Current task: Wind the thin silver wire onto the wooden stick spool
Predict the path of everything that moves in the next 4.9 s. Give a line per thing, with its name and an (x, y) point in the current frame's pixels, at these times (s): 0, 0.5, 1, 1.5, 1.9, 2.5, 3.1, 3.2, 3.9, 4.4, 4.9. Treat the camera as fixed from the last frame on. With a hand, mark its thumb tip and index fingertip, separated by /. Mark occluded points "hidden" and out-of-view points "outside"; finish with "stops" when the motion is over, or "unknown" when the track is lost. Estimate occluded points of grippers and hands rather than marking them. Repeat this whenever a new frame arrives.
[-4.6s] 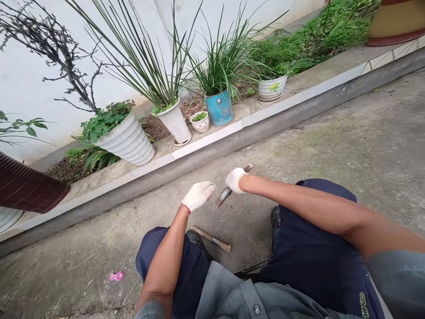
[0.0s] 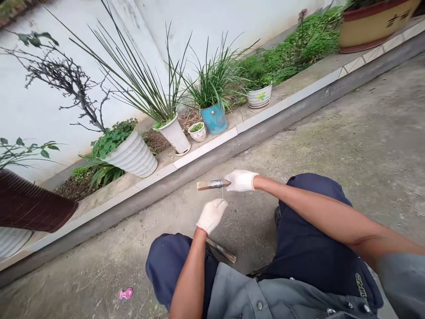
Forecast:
wooden stick spool with thick silver wire coil: (219, 183) (242, 232) (216, 188) (244, 230) (220, 196) (214, 163) (219, 189) (216, 183) (220, 170) (221, 185) (218, 168)
wooden stick with small wire coil: (220, 249) (211, 260) (212, 262) (210, 258) (208, 254) (206, 248) (206, 243) (207, 241) (209, 236) (208, 230) (209, 227)
thin silver wire: (222, 193) (232, 220) (222, 202) (232, 219) (223, 205) hidden hidden hidden hidden hidden hidden
left hand: (226, 204)/(225, 214) (224, 217)/(225, 226) (227, 218)/(228, 228) (223, 216)/(228, 221) (225, 212)/(228, 220) (211, 182)/(213, 186) (207, 182)/(203, 188) (206, 181)/(203, 187) (212, 181)/(212, 185) (212, 183)/(210, 188) (214, 184)/(212, 191)
right hand: (228, 191)/(230, 189) (258, 225)/(253, 222) (227, 197)/(230, 194) (261, 222)/(258, 222) (232, 205)/(235, 202) (225, 163)/(225, 161) (227, 189)/(230, 187) (223, 186)/(228, 184) (229, 170)/(230, 170) (226, 190)/(233, 186) (224, 172)/(230, 170)

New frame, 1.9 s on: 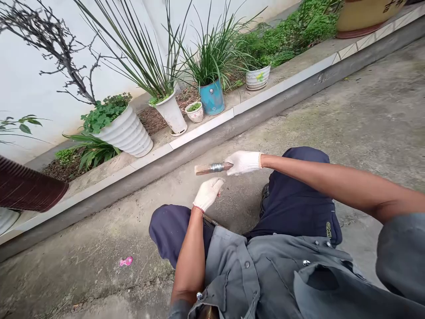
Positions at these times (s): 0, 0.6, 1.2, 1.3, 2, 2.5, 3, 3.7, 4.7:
wooden stick spool with thick silver wire coil: (218, 167) (211, 140) (215, 163) (213, 158) (216, 148) (217, 159) (215, 145) (217, 151) (219, 151)
wooden stick with small wire coil: (206, 216) (204, 211) (204, 208) (205, 207) (207, 203) (206, 197) (207, 194) (206, 197) (206, 198)
left hand: (222, 181)/(225, 188) (210, 155)/(211, 159) (205, 156)/(201, 162) (204, 156)/(200, 161) (209, 156)/(209, 160) (210, 156)/(207, 162) (212, 158)/(209, 164) (212, 156)/(212, 163) (210, 153)/(212, 160)
right hand: (229, 174)/(231, 172) (222, 140)/(222, 138) (223, 163)/(225, 162) (220, 161)/(224, 159) (225, 147)/(225, 147) (223, 163)/(228, 160) (220, 148)/(226, 147) (221, 158)/(227, 155) (226, 158)/(232, 155)

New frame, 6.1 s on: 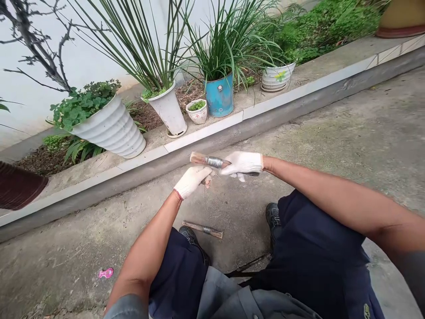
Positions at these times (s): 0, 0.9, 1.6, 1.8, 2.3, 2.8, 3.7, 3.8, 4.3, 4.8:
wooden stick spool with thick silver wire coil: (216, 162) (221, 182) (222, 167) (227, 187) (217, 164) (231, 172) (225, 169) (229, 181) (218, 164) (227, 170)
wooden stick with small wire coil: (203, 229) (203, 228) (208, 222) (206, 222) (209, 224) (210, 230) (210, 234) stops
left hand: (214, 170)/(213, 177) (215, 179)/(210, 186) (215, 184)/(213, 191) (215, 185)/(214, 191) (223, 183)/(222, 196) (218, 181)/(217, 188) (224, 186)/(223, 192) (219, 182)/(216, 190) (225, 184)/(221, 195) (223, 186)/(219, 195)
right hand: (219, 177)/(228, 175) (230, 191)/(236, 186) (238, 170)/(235, 167) (244, 186)/(240, 185) (224, 179)/(229, 175) (246, 176)/(242, 174) (242, 170)/(238, 168) (244, 178)/(240, 177) (227, 174)/(231, 173) (243, 171)/(239, 169)

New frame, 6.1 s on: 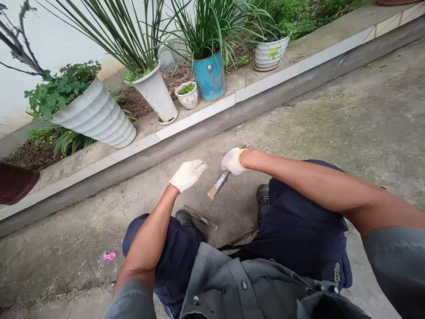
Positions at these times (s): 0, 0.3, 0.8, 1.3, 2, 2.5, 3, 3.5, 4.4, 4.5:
wooden stick spool with thick silver wire coil: (222, 179) (211, 166) (214, 150) (217, 181) (221, 163) (215, 177) (214, 143) (214, 186) (217, 158) (219, 168)
left hand: (206, 166)/(203, 176) (210, 170)/(206, 176) (218, 175)/(215, 183) (205, 165)/(203, 173) (216, 176)/(213, 184) (213, 173)/(207, 180) (218, 179)/(213, 188) (199, 165)/(197, 174) (209, 169)/(206, 179) (206, 168)/(203, 177)
right hand: (236, 175)/(233, 174) (224, 171)/(224, 169) (230, 154)/(227, 149) (232, 182)/(231, 180) (236, 164)/(232, 163) (232, 182)/(228, 179) (229, 150)/(227, 146) (231, 186)/(229, 183) (230, 159)/(228, 157) (234, 165)/(231, 165)

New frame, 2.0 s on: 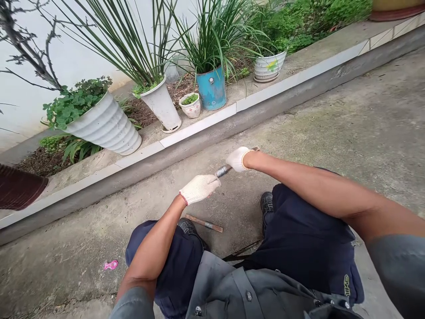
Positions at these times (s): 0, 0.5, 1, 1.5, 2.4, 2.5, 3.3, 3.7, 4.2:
wooden stick spool with thick silver wire coil: (224, 170) (218, 184) (216, 151) (217, 193) (220, 165) (222, 175) (215, 154) (219, 183) (212, 154)
left hand: (219, 183)/(216, 190) (216, 180)/(211, 187) (221, 185)/(216, 194) (202, 172)/(201, 181) (212, 176)/(209, 185) (209, 175)/(206, 184) (219, 182)/(215, 191) (204, 169)/(205, 177) (218, 183)/(213, 194)
right hand: (239, 171)/(235, 170) (235, 188)/(231, 186) (232, 158)/(230, 153) (234, 192)/(232, 190) (233, 166)/(231, 164) (237, 172)/(234, 172) (232, 160)/(228, 155) (235, 179)/(234, 179) (223, 159)/(224, 157)

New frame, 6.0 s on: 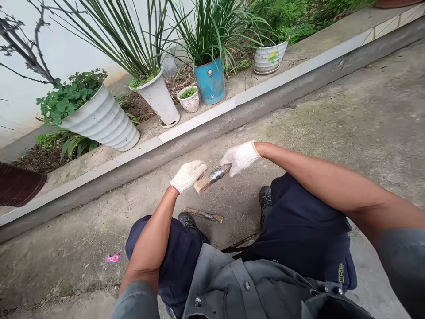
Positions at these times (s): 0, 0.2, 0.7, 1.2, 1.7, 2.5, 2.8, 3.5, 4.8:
wooden stick spool with thick silver wire coil: (218, 174) (209, 149) (218, 152) (211, 164) (217, 150) (211, 143) (220, 154) (209, 146) (212, 140)
left hand: (206, 167)/(203, 176) (213, 171)/(210, 184) (212, 173)/(209, 182) (206, 169)/(206, 176) (210, 171)/(206, 181) (212, 170)/(209, 181) (211, 170)/(207, 180) (211, 170)/(208, 180) (214, 175)/(211, 185)
right hand: (233, 175)/(232, 173) (220, 158)/(223, 156) (236, 155)/(231, 152) (227, 172)/(227, 168) (235, 154)/(231, 151) (223, 149)/(226, 147) (236, 155)/(233, 153) (220, 154)/(224, 151) (222, 148)/(225, 146)

